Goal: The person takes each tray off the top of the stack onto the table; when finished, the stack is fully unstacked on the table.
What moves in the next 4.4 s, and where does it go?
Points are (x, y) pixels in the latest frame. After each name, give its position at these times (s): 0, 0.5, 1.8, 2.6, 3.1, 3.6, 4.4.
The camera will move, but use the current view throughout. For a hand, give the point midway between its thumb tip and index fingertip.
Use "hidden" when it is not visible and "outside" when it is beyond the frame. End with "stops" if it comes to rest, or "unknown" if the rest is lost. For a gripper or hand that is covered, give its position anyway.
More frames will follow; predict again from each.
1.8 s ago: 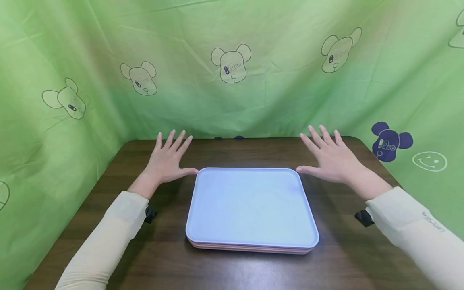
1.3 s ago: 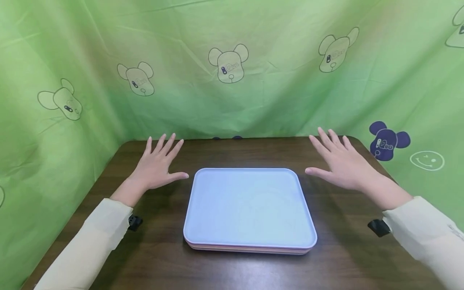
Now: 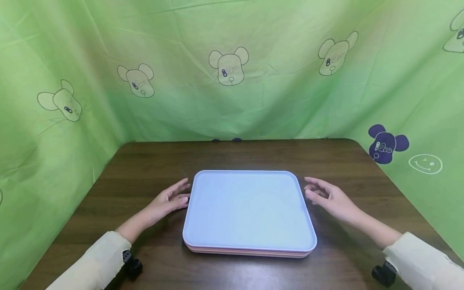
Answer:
left hand: (200, 189) (202, 194) (204, 195) stops
right hand: (318, 185) (315, 194) (313, 200) (313, 198) (315, 194) (316, 194) (315, 188)

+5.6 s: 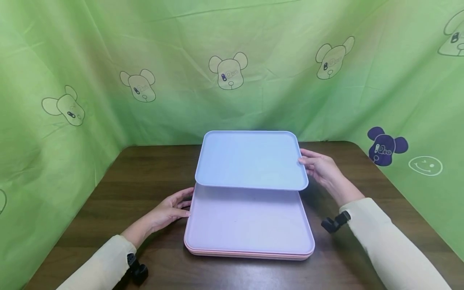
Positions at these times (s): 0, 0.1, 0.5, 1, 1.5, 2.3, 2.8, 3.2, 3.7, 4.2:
light blue tray: (251, 159) (251, 155) (250, 148) (245, 150) (248, 154) (251, 158) (250, 159) (247, 160) stops
right hand: (311, 154) (309, 151) (306, 143) (299, 144) (299, 147) (300, 152) (299, 155) (297, 158) stops

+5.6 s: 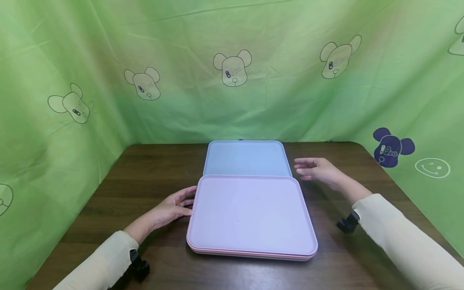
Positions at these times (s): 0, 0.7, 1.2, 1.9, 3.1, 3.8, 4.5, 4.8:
lavender tray: (251, 213) (251, 213) (251, 213) (251, 213) (258, 208) (259, 210) (260, 208) (261, 207)
right hand: (308, 166) (316, 180) (315, 195) (311, 198) (318, 190) (321, 201) (323, 198) (324, 196)

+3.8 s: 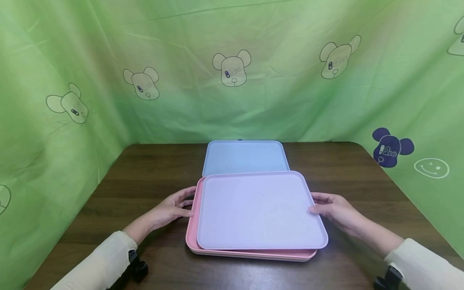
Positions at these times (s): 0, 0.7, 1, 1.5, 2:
lavender tray: (258, 210) (260, 209) (261, 208) (262, 206) (275, 190)
right hand: (320, 201) (323, 198) (323, 197) (324, 195) (336, 184)

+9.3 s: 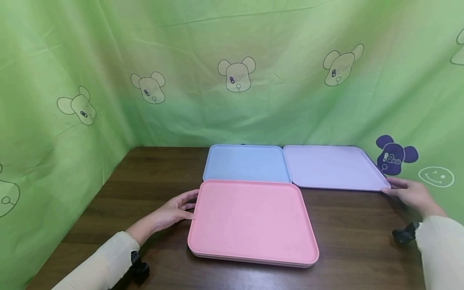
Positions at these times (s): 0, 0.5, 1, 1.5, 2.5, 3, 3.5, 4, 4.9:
right hand: (395, 180) (389, 178) (353, 181) (324, 189) (313, 202) (312, 205) (311, 206) (313, 203) (314, 195)

